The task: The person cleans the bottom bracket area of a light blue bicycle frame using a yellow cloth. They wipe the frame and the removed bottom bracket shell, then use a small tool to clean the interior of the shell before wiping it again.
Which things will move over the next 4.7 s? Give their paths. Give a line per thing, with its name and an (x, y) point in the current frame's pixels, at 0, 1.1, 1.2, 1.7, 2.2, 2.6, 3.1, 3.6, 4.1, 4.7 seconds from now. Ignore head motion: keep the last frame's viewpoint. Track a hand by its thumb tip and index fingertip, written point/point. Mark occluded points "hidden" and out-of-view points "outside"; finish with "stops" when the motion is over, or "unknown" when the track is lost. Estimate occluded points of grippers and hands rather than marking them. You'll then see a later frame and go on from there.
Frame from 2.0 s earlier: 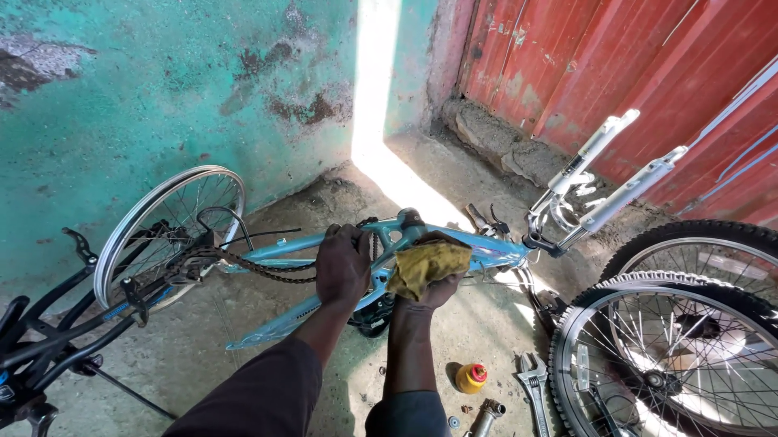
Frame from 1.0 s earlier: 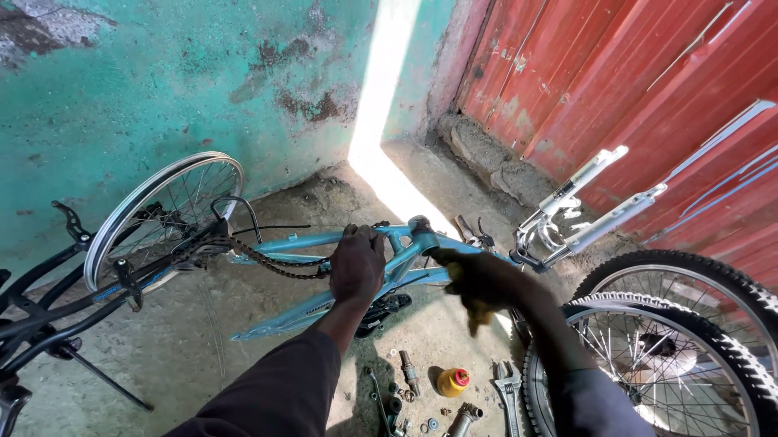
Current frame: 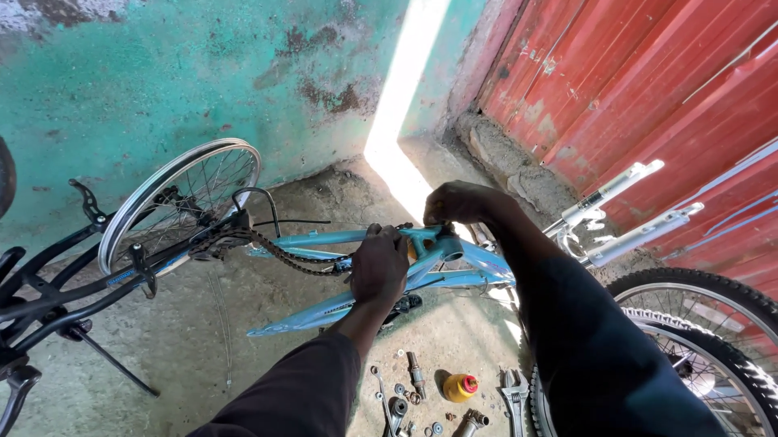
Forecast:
yellow cloth: (445, 227) (446, 215) (442, 212) (450, 205) (445, 215) (447, 210) (435, 214) (507, 223) (430, 297) (438, 309)
right hand: (428, 223)/(432, 223) (450, 194)/(444, 211) (449, 189)/(440, 206) (428, 209)/(432, 216) (449, 197)/(454, 217) (449, 195)/(453, 209) (430, 189)/(428, 214) (544, 212)/(520, 213) (455, 279)/(449, 263) (428, 270)/(440, 273)

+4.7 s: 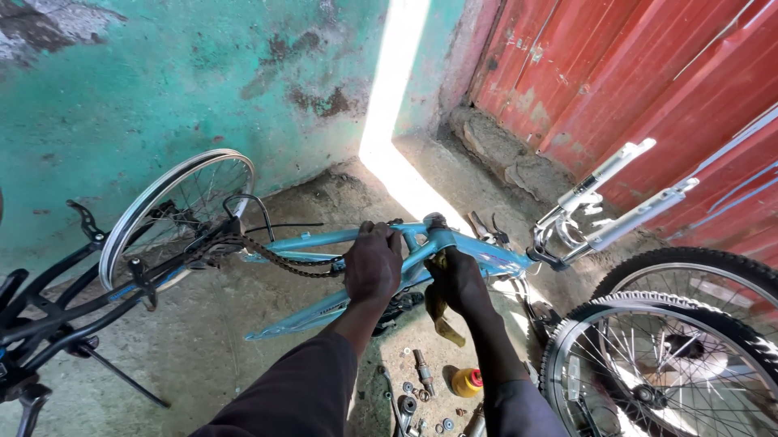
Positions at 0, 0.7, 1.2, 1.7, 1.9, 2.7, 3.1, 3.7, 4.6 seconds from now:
yellow cloth: (438, 303) (437, 301) (422, 320) (458, 323) (425, 314) (428, 295) (453, 357) (459, 336) (440, 340)
right hand: (425, 266)/(437, 268) (418, 262)/(429, 270) (427, 261)/(437, 263) (445, 261)/(447, 260) (430, 265)/(436, 263) (423, 251)/(418, 252) (470, 294)/(463, 304) (460, 276)/(454, 261) (454, 306)/(459, 282)

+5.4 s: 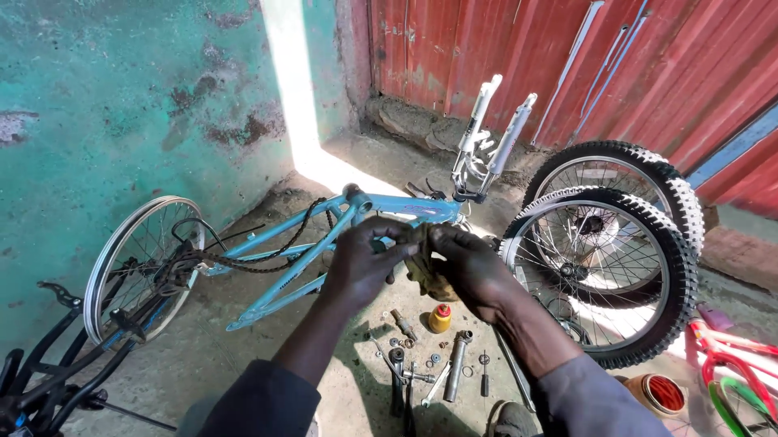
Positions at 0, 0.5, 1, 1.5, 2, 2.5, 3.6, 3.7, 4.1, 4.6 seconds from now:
yellow cloth: (428, 269) (417, 282) (428, 256) (415, 245) (393, 273) (397, 292) (410, 335) (407, 345) (393, 313) (407, 346)
dark cylindrical bottom bracket part: (395, 245) (380, 240) (366, 236) (359, 243) (381, 240) (391, 253) (383, 262) (385, 260) (391, 261) (399, 263)
left hand: (415, 247)/(411, 240) (379, 233)/(380, 238) (368, 221)/(373, 233) (350, 253)/(342, 229) (393, 259)/(384, 227) (404, 260)/(396, 231) (368, 236)/(389, 260) (368, 236)/(390, 263) (372, 237)/(384, 263) (413, 257)/(400, 239)
right hand: (432, 235)/(423, 241) (431, 239)/(418, 245) (428, 231)/(417, 230) (423, 213)/(401, 214) (396, 247)/(384, 241) (411, 251)/(399, 248) (386, 263)/(394, 254) (385, 266)/(396, 257) (390, 254)/(395, 261) (419, 239)/(402, 279)

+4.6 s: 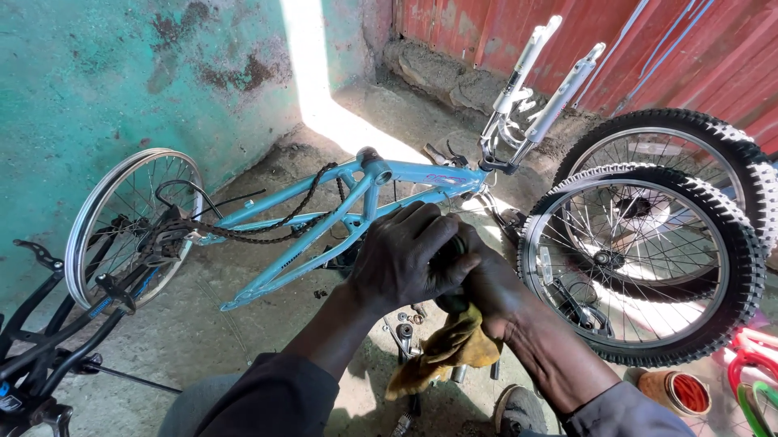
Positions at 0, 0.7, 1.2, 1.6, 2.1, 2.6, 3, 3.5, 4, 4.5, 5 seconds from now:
yellow cloth: (452, 346) (445, 288) (430, 307) (452, 307) (435, 307) (448, 307) (442, 320) (426, 318) (434, 320) (442, 323) (411, 343)
dark cylindrical bottom bracket part: (452, 251) (424, 237) (433, 222) (433, 221) (428, 228) (427, 228) (428, 246) (426, 246) (423, 245) (421, 244) hidden
left hand: (477, 250)/(459, 223) (425, 248)/(425, 227) (418, 225)/(431, 213) (420, 230)/(427, 216) (417, 229)/(431, 218) (410, 219)/(423, 229) (430, 249)/(431, 228) (436, 221)/(426, 227) (424, 200)/(427, 224) (409, 211)/(409, 243) (436, 224)/(430, 228)
right hand: (479, 224)/(448, 265) (419, 253)/(431, 234) (424, 244)/(439, 207) (424, 238)/(436, 219) (430, 230)/(438, 228) (419, 248)/(441, 209) (446, 212)/(428, 251) (432, 198)/(416, 250) (434, 208)/(450, 227) (426, 227)/(432, 237) (443, 198)/(412, 265)

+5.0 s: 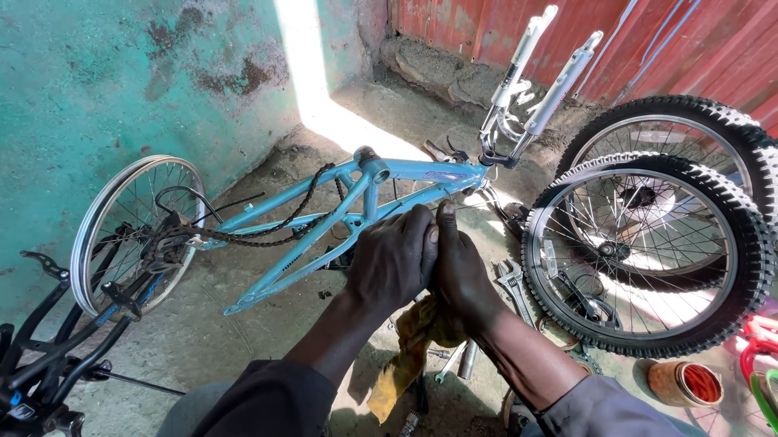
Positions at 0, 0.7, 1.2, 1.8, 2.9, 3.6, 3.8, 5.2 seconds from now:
yellow cloth: (413, 346) (435, 304) (439, 312) (432, 300) (434, 330) (454, 308) (440, 314) (446, 314)
dark cylindrical bottom bracket part: hidden hidden (426, 230) (410, 226) hidden hidden hidden hidden
left hand: (437, 226)/(431, 229) (429, 202)/(424, 229) (403, 204)/(419, 227) (392, 184)/(416, 215) (435, 217)/(431, 221) (444, 222)/(436, 220) (444, 216)/(434, 221) (431, 231)/(427, 222)
right hand: (442, 199)/(414, 267) (451, 204)/(438, 240) (436, 201)/(439, 208) (436, 228)/(432, 240) (446, 197)/(418, 256) (453, 193)/(435, 265) (442, 212)/(413, 227) (442, 212)/(437, 256)

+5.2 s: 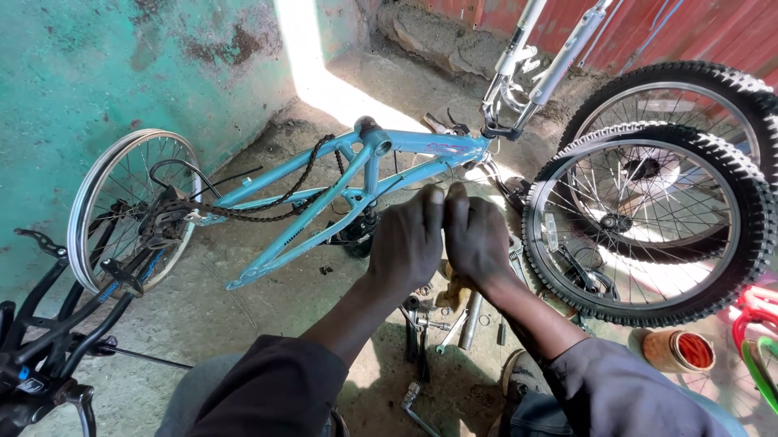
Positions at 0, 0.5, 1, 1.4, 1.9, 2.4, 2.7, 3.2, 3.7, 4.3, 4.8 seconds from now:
yellow cloth: (455, 289) (438, 307) (462, 289) (450, 281) (460, 296) (450, 283) (450, 281) (463, 287) (462, 289) (444, 295) (430, 300)
dark cylindrical bottom bracket part: hidden hidden hidden hidden hidden (417, 202) (423, 213) (427, 214) (440, 216) hidden hidden
left hand: (440, 205)/(436, 196) (456, 203)/(435, 205) (448, 190)/(429, 216) (446, 178)/(439, 224) (438, 184)/(437, 222) (396, 156)/(418, 213) (398, 174)/(445, 196) (402, 177)/(449, 198) (430, 179)/(451, 218) (425, 197)/(431, 215) (439, 196)/(433, 203)
right hand: (452, 186)/(445, 231) (436, 173)/(420, 222) (448, 183)/(427, 237) (459, 185)/(437, 225) (462, 183)/(450, 239) (437, 233)/(455, 189) (416, 236)/(435, 188) (416, 231)/(436, 191) (421, 231)/(456, 206) (452, 211)/(453, 227) (456, 208)/(443, 235)

